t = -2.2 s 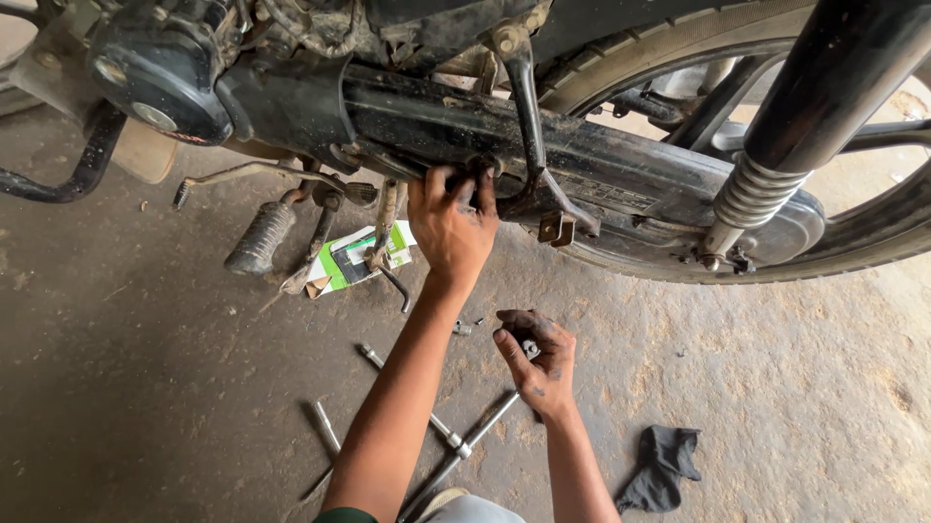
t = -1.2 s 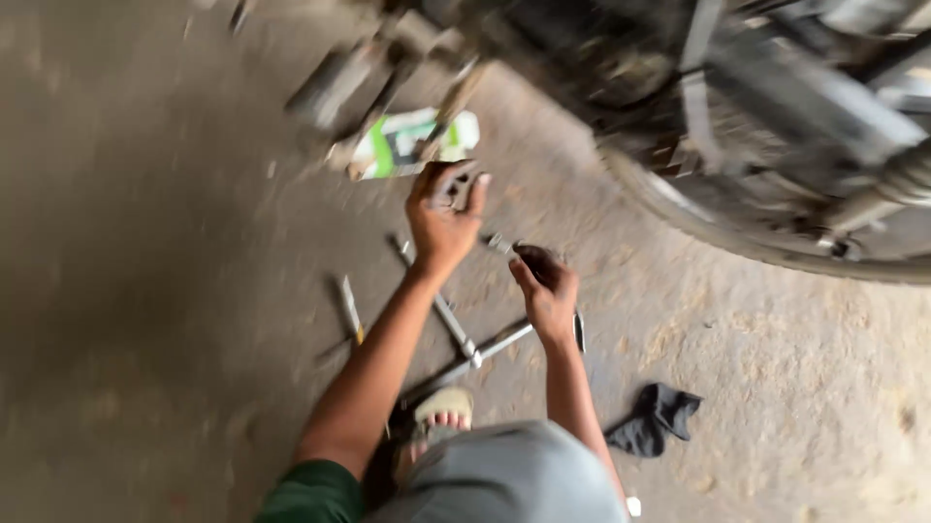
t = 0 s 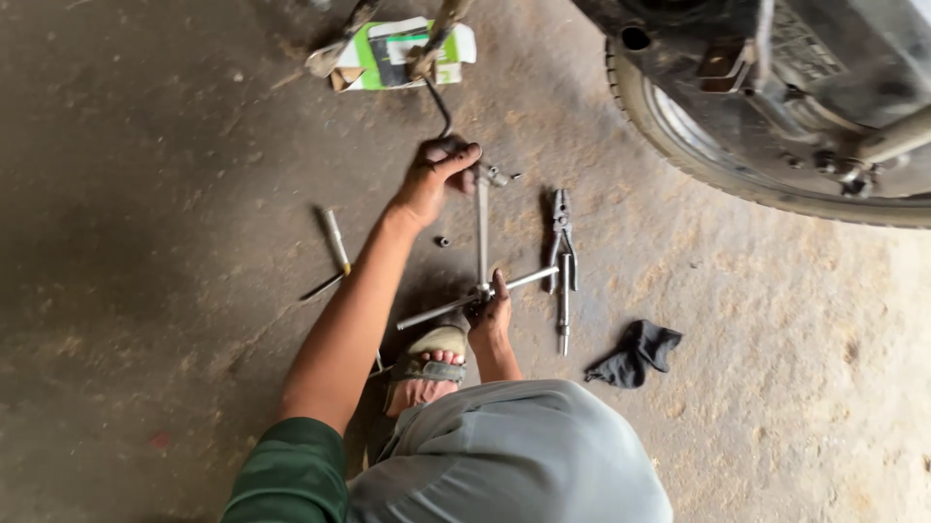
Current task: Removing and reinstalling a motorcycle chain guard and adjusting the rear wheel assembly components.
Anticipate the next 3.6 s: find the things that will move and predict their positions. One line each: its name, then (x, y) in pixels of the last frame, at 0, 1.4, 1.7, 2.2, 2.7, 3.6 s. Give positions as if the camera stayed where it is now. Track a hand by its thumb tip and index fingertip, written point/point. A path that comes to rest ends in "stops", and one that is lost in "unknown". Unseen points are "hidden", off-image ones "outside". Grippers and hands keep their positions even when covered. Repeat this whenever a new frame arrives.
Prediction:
T-handle socket wrench: (483, 254) (539, 243) (562, 248) (596, 221) (599, 195) (529, 155)
small metal socket: (496, 176) (511, 121) (541, 110) (749, 8) (728, 10) outside
left hand: (474, 153)/(473, 160) (516, 98)/(504, 97) (543, 87)/(532, 96) (705, 46)/(681, 14) (679, 47)/(633, 29) (482, 250)/(500, 249)
right hand: (498, 273)/(489, 283) (540, 288)/(550, 270) (557, 301)/(583, 280) (540, 279)/(557, 244) (545, 255)/(542, 228) (535, 231)/(495, 173)

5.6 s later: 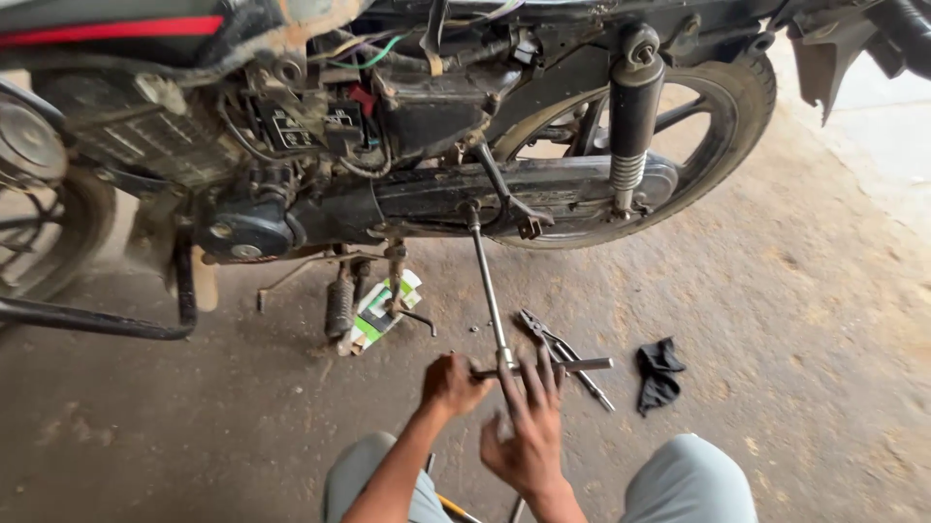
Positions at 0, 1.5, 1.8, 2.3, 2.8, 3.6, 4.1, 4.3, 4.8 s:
T-handle socket wrench: (492, 305) (501, 299) (496, 293) (497, 287) (507, 298) (502, 298) (500, 293) (497, 310) (486, 298)
left hand: (494, 376)/(477, 379) (488, 365)/(482, 366) (486, 341)/(490, 326) (504, 378)/(500, 341) (504, 371)/(492, 377) (500, 369)/(495, 337) (446, 329)/(446, 322) (442, 350)/(445, 324) (454, 384)/(428, 319)
right hand: (501, 401)/(509, 358) (517, 389)/(526, 342) (503, 354)/(514, 334) (521, 333)/(512, 322) (486, 390)/(493, 348) (533, 335)/(509, 326) (478, 395)/(489, 351) (491, 361)/(506, 327) (511, 328)/(492, 323)

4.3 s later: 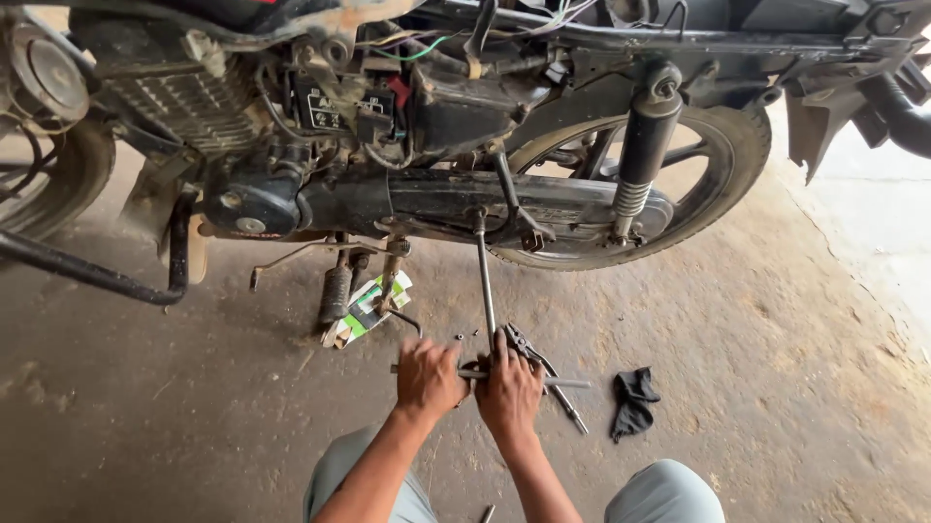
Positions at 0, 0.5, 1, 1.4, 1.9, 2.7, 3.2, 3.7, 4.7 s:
T-handle socket wrench: (489, 312) (479, 302) (486, 309) (487, 293) (485, 299) (482, 297) (491, 299) (489, 306) (487, 296)
small metal socket: (479, 222) (466, 204) (470, 210) (475, 202) stops
left hand: (430, 349)/(436, 323) (440, 383)/(418, 316) (449, 353)/(436, 356) (422, 318)/(375, 296) (455, 381)/(428, 328) (439, 341)/(440, 314) (410, 333)/(400, 307) (440, 376)/(423, 375) (481, 200)/(459, 201)
right hand: (480, 362)/(497, 330) (502, 331)/(484, 325) (460, 403)/(463, 375) (489, 331)/(494, 317) (510, 336)/(482, 321) (469, 344)/(490, 315) (526, 329)/(486, 320) (507, 387)/(513, 372) (483, 345)/(500, 323)

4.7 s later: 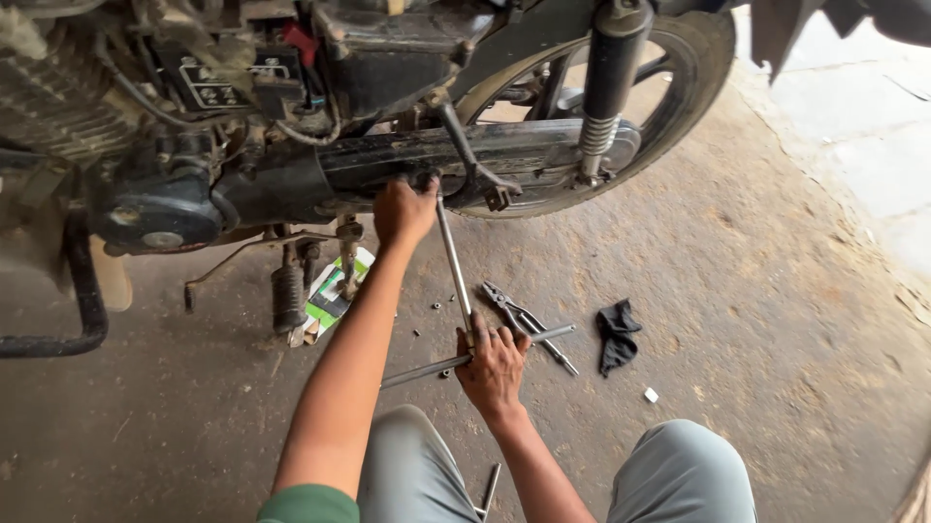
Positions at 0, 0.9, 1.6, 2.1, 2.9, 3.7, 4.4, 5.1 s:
T-handle socket wrench: (460, 288) (528, 287) (571, 266) (550, 273) (507, 307) stops
small metal socket: (435, 185) hidden (432, 185) (422, 186) (416, 191) stops
right hand: (463, 335)/(477, 310) (519, 336)/(527, 319) (559, 310)/(561, 300) (554, 296)/(547, 298) (466, 259)/(457, 265) (482, 201)/(470, 206) (480, 203)/(460, 206) (560, 202)/(568, 198)

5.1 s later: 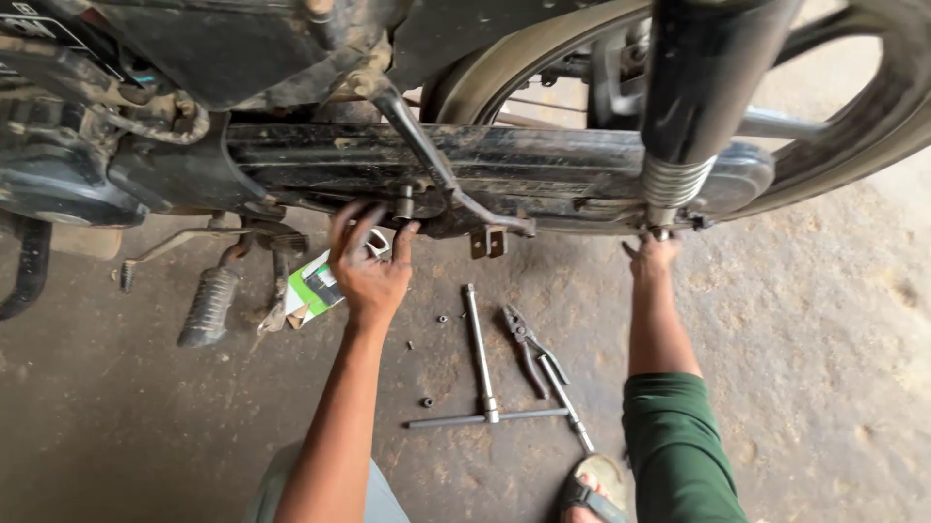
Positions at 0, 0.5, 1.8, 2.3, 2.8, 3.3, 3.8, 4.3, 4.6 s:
T-handle socket wrench: (483, 370) (483, 370) (483, 370) (483, 370) (483, 370) (483, 370) (483, 370) (536, 345) (522, 338)
left hand: (415, 222)/(392, 207) (569, 114)/(521, 116) (613, 192)/(571, 128) (592, 203)/(562, 164) (581, 198)/(554, 163) (564, 186)/(542, 180) (568, 202)/(540, 180) unknown
right hand: (650, 223)/(664, 219) (693, 218)/(705, 224) (533, 256)/(522, 249) (563, 243)/(550, 232) (591, 261)/(579, 247) (750, 208)/(722, 185) (721, 207)/(702, 196) (517, 364)/(521, 372) (512, 353)/(520, 376)

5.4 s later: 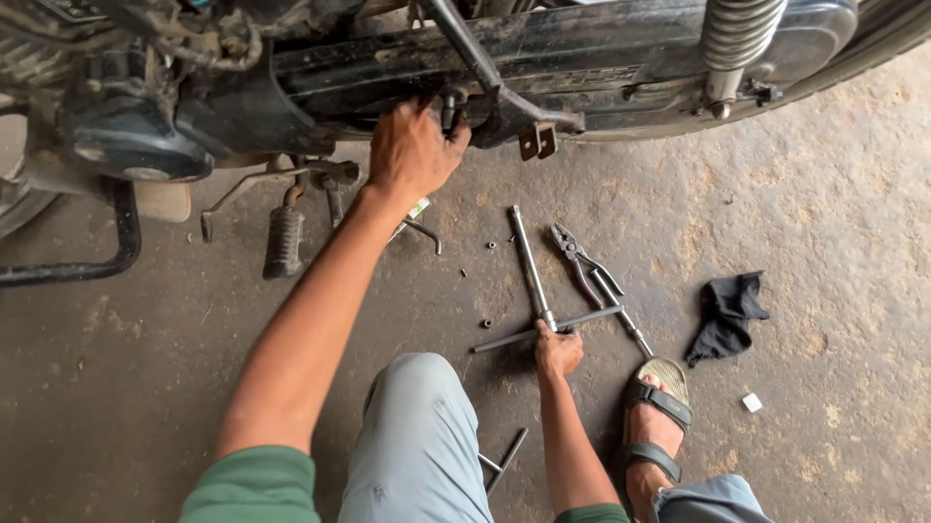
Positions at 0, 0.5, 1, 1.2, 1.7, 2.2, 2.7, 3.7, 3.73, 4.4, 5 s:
T-handle socket wrench: (535, 285) (549, 293) (559, 297) (552, 300) (632, 299) (817, 301) (835, 269) (890, 284) (895, 286) (907, 289) (903, 284)
small metal socket: (449, 110) (526, 209) (480, 218) (476, 213) (566, 196) (762, 142) (760, 110) (787, 124) (788, 126) (799, 117) (781, 122)
left hand: (470, 128)/(439, 115) (537, 210)/(530, 222) (478, 206)/(490, 215) (461, 203)/(478, 206) (565, 185)/(576, 196) (767, 158)/(772, 175) (726, 163)/(744, 168) (786, 382)/(732, 392) (799, 381)/(745, 397) (801, 386)/(788, 372) (742, 331)/(752, 309)
right hand: (539, 322)/(560, 333) (550, 325)/(568, 329) (579, 325)/(574, 325) (580, 329)/(582, 336) (656, 351)/(662, 333) (785, 363)/(815, 344) (787, 313)/(806, 294) (864, 385)/(899, 357) (859, 368)/(889, 339) outside (926, 346)/(872, 336)

